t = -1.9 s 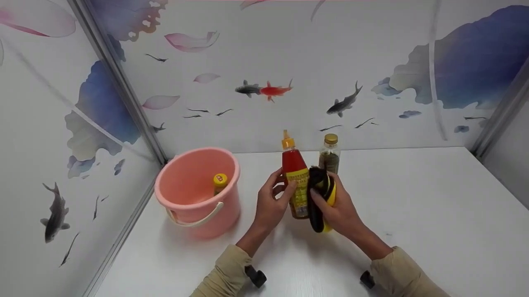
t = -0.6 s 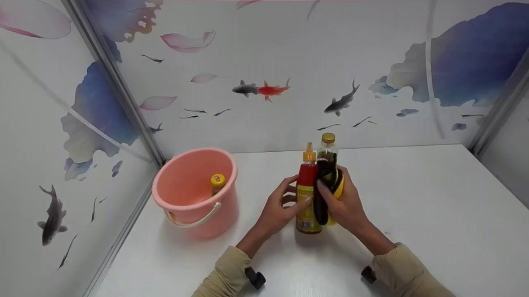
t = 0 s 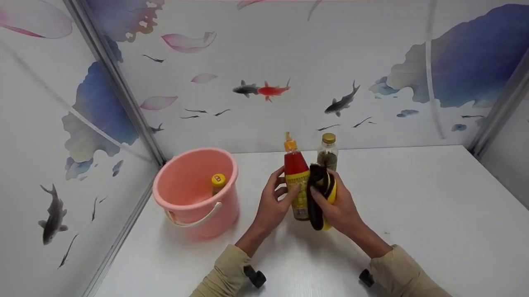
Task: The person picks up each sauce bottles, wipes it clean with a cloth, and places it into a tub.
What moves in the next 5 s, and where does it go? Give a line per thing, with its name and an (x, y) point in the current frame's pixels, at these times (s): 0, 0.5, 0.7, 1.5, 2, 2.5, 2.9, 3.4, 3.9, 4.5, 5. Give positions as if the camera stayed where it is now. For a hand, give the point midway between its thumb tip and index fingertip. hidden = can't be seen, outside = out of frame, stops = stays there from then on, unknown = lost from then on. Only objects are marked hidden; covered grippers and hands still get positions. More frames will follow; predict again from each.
red sauce squeeze bottle with orange nozzle: (297, 180) (297, 180) (300, 185) (308, 196) (299, 186) (299, 184) (302, 189) (309, 195) (306, 191) (297, 183) (306, 191)
left hand: (298, 176) (298, 178) (303, 181) (312, 191) (304, 182) (298, 181) (302, 185) (313, 192) (309, 188) (301, 182) (308, 188)

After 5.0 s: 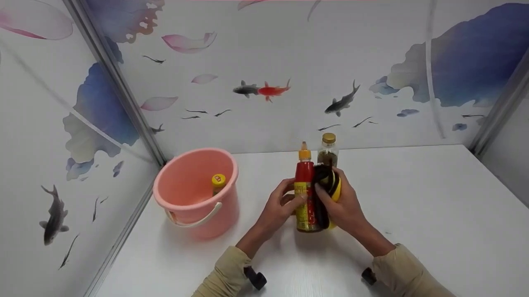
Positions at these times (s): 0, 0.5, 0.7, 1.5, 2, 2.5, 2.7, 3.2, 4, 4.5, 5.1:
red sauce squeeze bottle with orange nozzle: (306, 191) (309, 199) (309, 198) (299, 181) (303, 188) (309, 194) (306, 188) (297, 177) (306, 188) (308, 188) (300, 180)
left hand: (308, 188) (313, 194) (312, 193) (297, 178) (306, 184) (311, 189) (308, 184) (298, 175) (307, 183) (307, 185) (297, 178)

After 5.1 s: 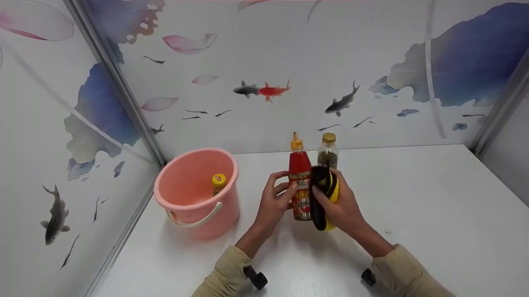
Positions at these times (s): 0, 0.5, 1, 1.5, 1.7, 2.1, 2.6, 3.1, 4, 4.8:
red sauce squeeze bottle with orange nozzle: (300, 180) (303, 183) (309, 191) (310, 192) (309, 192) (305, 186) (302, 184) (308, 194) (308, 192) (305, 187)
left hand: (297, 178) (306, 185) (313, 195) (315, 197) (315, 195) (310, 188) (307, 185) (314, 195) (312, 190) (305, 185)

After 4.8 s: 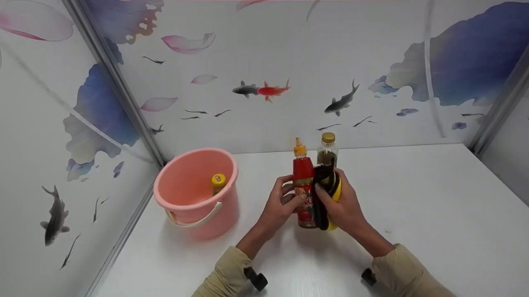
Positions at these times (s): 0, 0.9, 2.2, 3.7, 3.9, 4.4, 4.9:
red sauce squeeze bottle with orange nozzle: (304, 186) (311, 197) (303, 186) (298, 181) (291, 173) (254, 150) (204, 135)
left hand: (305, 184) (315, 196) (305, 184) (300, 177) (292, 171) (257, 151) (209, 138)
right hand: (321, 179) (325, 176) (319, 180) (317, 183) (315, 185) stops

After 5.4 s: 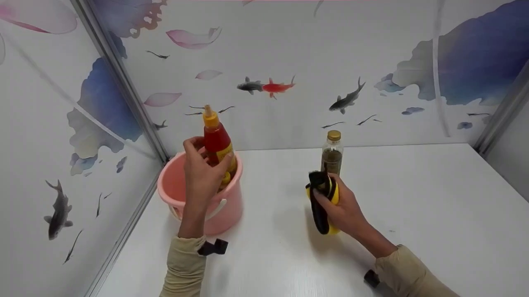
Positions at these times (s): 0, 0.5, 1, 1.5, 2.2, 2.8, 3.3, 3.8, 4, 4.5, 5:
red sauce squeeze bottle with orange nozzle: (218, 145) (218, 155) (218, 162) (208, 167) stops
black and yellow cloth: (322, 201) (321, 202) (320, 202) (320, 203) (338, 204) (353, 197) (355, 197) (351, 193) (347, 188) (345, 184) (333, 193)
clear oil bottle with gold cap: (331, 162) (331, 162) (331, 162) (331, 162) (331, 162) (331, 162) (330, 165) (323, 179) (321, 185) (322, 188) (312, 179)
left hand: (222, 147) (225, 154) (224, 155) (230, 152) (295, 159) (328, 167) (332, 168) (326, 182) (325, 187) (327, 190) (316, 180)
right hand: (319, 185) (318, 186) (317, 187) (317, 187) (335, 188) (350, 182) (352, 181) (349, 178) (347, 173) (340, 172) (327, 180)

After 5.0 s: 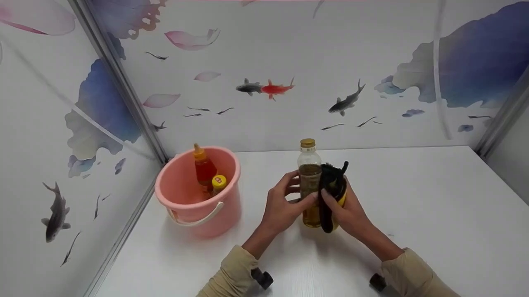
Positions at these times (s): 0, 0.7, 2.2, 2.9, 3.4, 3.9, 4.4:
clear oil bottle with gold cap: (310, 184) (311, 193) (302, 184) (313, 194) (321, 204) (316, 197) (304, 184)
left hand: (314, 183) (314, 188) (306, 178) (314, 187) (323, 198) (317, 190) (305, 179)
right hand: (326, 183) (326, 183) (319, 191) (327, 183) (333, 179) (330, 181) (321, 188)

